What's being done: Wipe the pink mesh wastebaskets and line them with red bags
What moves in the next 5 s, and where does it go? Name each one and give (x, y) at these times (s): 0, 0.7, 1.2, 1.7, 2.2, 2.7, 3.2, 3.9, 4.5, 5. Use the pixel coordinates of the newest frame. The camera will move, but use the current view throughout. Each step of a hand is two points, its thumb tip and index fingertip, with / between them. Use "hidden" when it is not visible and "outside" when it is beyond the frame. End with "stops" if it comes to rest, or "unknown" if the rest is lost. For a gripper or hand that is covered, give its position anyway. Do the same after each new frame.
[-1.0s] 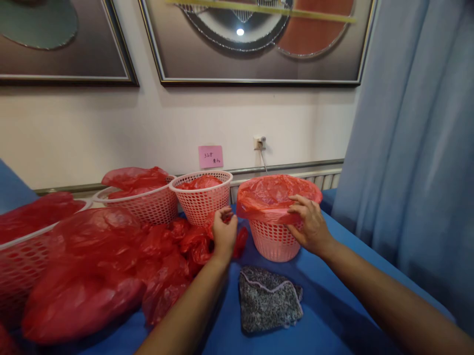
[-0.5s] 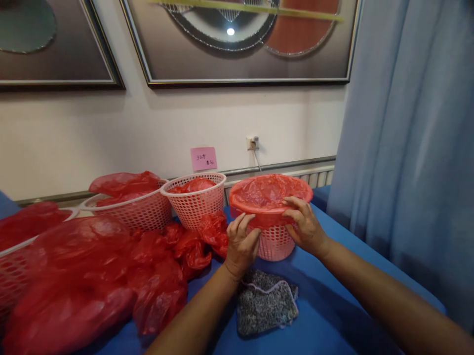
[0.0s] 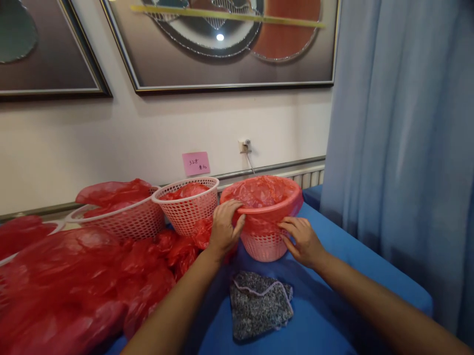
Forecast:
pink mesh wastebasket: (263, 224) (265, 224) (259, 222) (261, 223) (268, 219) (268, 218) (267, 219) (270, 218) stops
red plastic liner bag: (262, 196) (263, 197) (258, 193) (259, 197) (267, 194) (266, 194) (267, 194) (269, 195) (275, 193) (274, 194)
left hand: (244, 215)/(244, 205) (239, 206)/(241, 195) (260, 218)/(260, 201) (238, 220)/(234, 217) (261, 225)/(262, 201) (254, 221)/(249, 204) (245, 231)/(250, 225) (225, 211)/(247, 200) (233, 201)/(246, 187) (236, 274)/(243, 266)
right hand: (285, 234)/(280, 227) (289, 193)/(292, 206) (261, 208)/(267, 213) (275, 198)/(280, 204) (285, 214)/(287, 195) (280, 224)/(276, 214) (285, 228)/(277, 222) (289, 210)/(295, 205) (302, 207)/(298, 191) (294, 214)/(288, 197)

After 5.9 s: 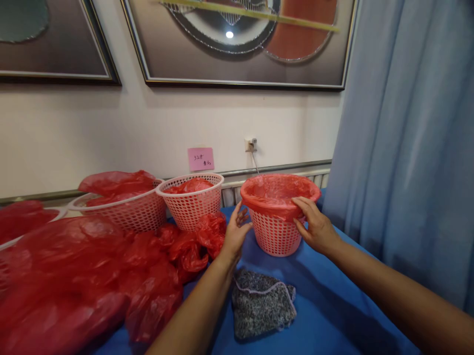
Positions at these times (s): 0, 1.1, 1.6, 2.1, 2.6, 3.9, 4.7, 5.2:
pink mesh wastebasket: (278, 218) (282, 209) (286, 195) (280, 192) (281, 192) (287, 189) stops
red plastic liner bag: (280, 193) (284, 186) (287, 176) (282, 174) (282, 175) (290, 176) stops
pale pink mesh wastebasket: (192, 202) (192, 202) (192, 202) (192, 202) (192, 202) (188, 210) (242, 196) (261, 211)
filled red plastic bag: (190, 185) (190, 185) (190, 185) (190, 185) (190, 185) (190, 185) (239, 198) (254, 209)
small crumpled red bag: (213, 235) (213, 235) (213, 235) (213, 235) (213, 235) (213, 235) (213, 235) (223, 244)
left hand: (252, 225)/(244, 203) (246, 280)/(246, 273) (244, 282)/(250, 279) (244, 283)/(250, 281) (244, 286)/(251, 283) (248, 294)/(256, 284) (243, 286)/(251, 274) (234, 260)/(225, 237)
right hand: (297, 219)/(292, 199) (305, 199)/(302, 194) (300, 186)/(299, 182) (293, 183)/(292, 178) (293, 182)/(292, 178) (207, 206)/(210, 196) (254, 232)/(258, 225) (273, 252)/(276, 244)

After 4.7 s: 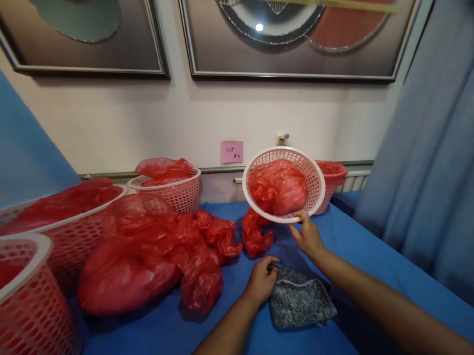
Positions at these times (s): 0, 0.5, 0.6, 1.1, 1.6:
pale pink mesh wastebasket: (284, 185) (299, 202) (301, 202) (298, 205) (278, 216)
filled red plastic bag: (278, 187) (291, 200) (293, 200) (291, 201) (275, 209)
small crumpled red bag: (256, 235) (256, 231) (251, 231) (204, 208) (209, 220)
left hand: (275, 272)/(283, 263) (264, 247)/(256, 225) (260, 246)/(253, 231) (212, 205)/(207, 198) (216, 221)/(212, 214)
right hand: (290, 223)/(293, 216) (308, 244)/(310, 237) (310, 245)/(313, 238) (309, 248)/(311, 240) (303, 254)/(301, 247)

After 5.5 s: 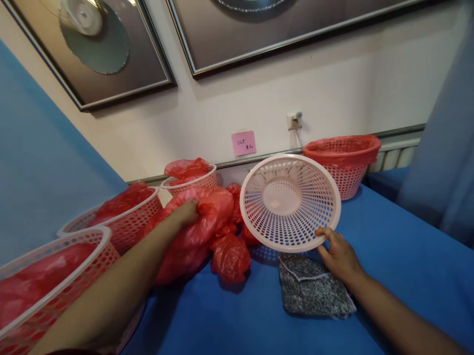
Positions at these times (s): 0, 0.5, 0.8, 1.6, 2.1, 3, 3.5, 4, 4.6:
pale pink mesh wastebasket: (290, 203) (293, 199) (287, 206) (293, 217) (291, 229) (290, 208) stops
grey speckled cloth: (314, 288) (314, 288) (314, 288) (314, 288) (308, 296) (313, 278) (299, 211) (304, 225) (330, 199)
crumpled red plastic bag: (231, 258) (232, 251) (226, 240) (225, 251) stops
left hand: (198, 211)/(203, 202) (246, 273)/(251, 268) (228, 255)/(232, 257) (265, 234)/(257, 218) (294, 226)/(292, 218) (284, 249)/(287, 243) (288, 231)/(289, 229) (294, 251)/(294, 248) (297, 247)/(302, 243)
right hand: (319, 242)/(315, 235) (322, 241)/(318, 234) (324, 242)/(317, 236) (327, 264)/(314, 252) (318, 291)/(307, 273) (333, 292)/(316, 262) (296, 234)/(298, 212) (290, 256)/(283, 238) (324, 220)/(320, 203)

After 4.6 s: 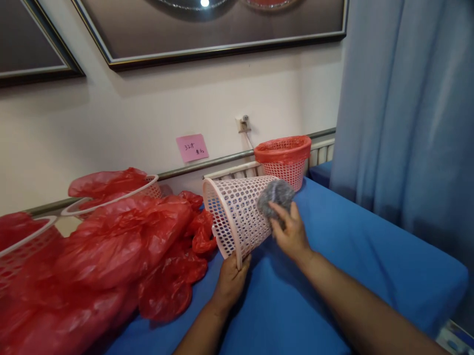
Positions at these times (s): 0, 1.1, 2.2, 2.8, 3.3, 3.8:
grey speckled cloth: (275, 198) (280, 196) (261, 230) (276, 212) (255, 234) (300, 199)
right hand: (276, 220)/(270, 204) (283, 217)/(277, 205) (260, 262)/(246, 251) (262, 227)/(279, 197) (261, 255)/(256, 229) (294, 202)/(298, 191)

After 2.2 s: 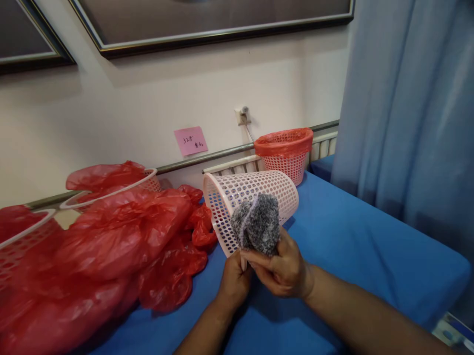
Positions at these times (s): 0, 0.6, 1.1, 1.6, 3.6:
grey speckled cloth: (257, 224) (274, 205) (251, 228) (299, 192) (298, 195)
right hand: (258, 256)/(243, 245) (260, 221)/(278, 191) (259, 249)/(254, 222) (294, 196)/(297, 185) (297, 195)/(296, 187)

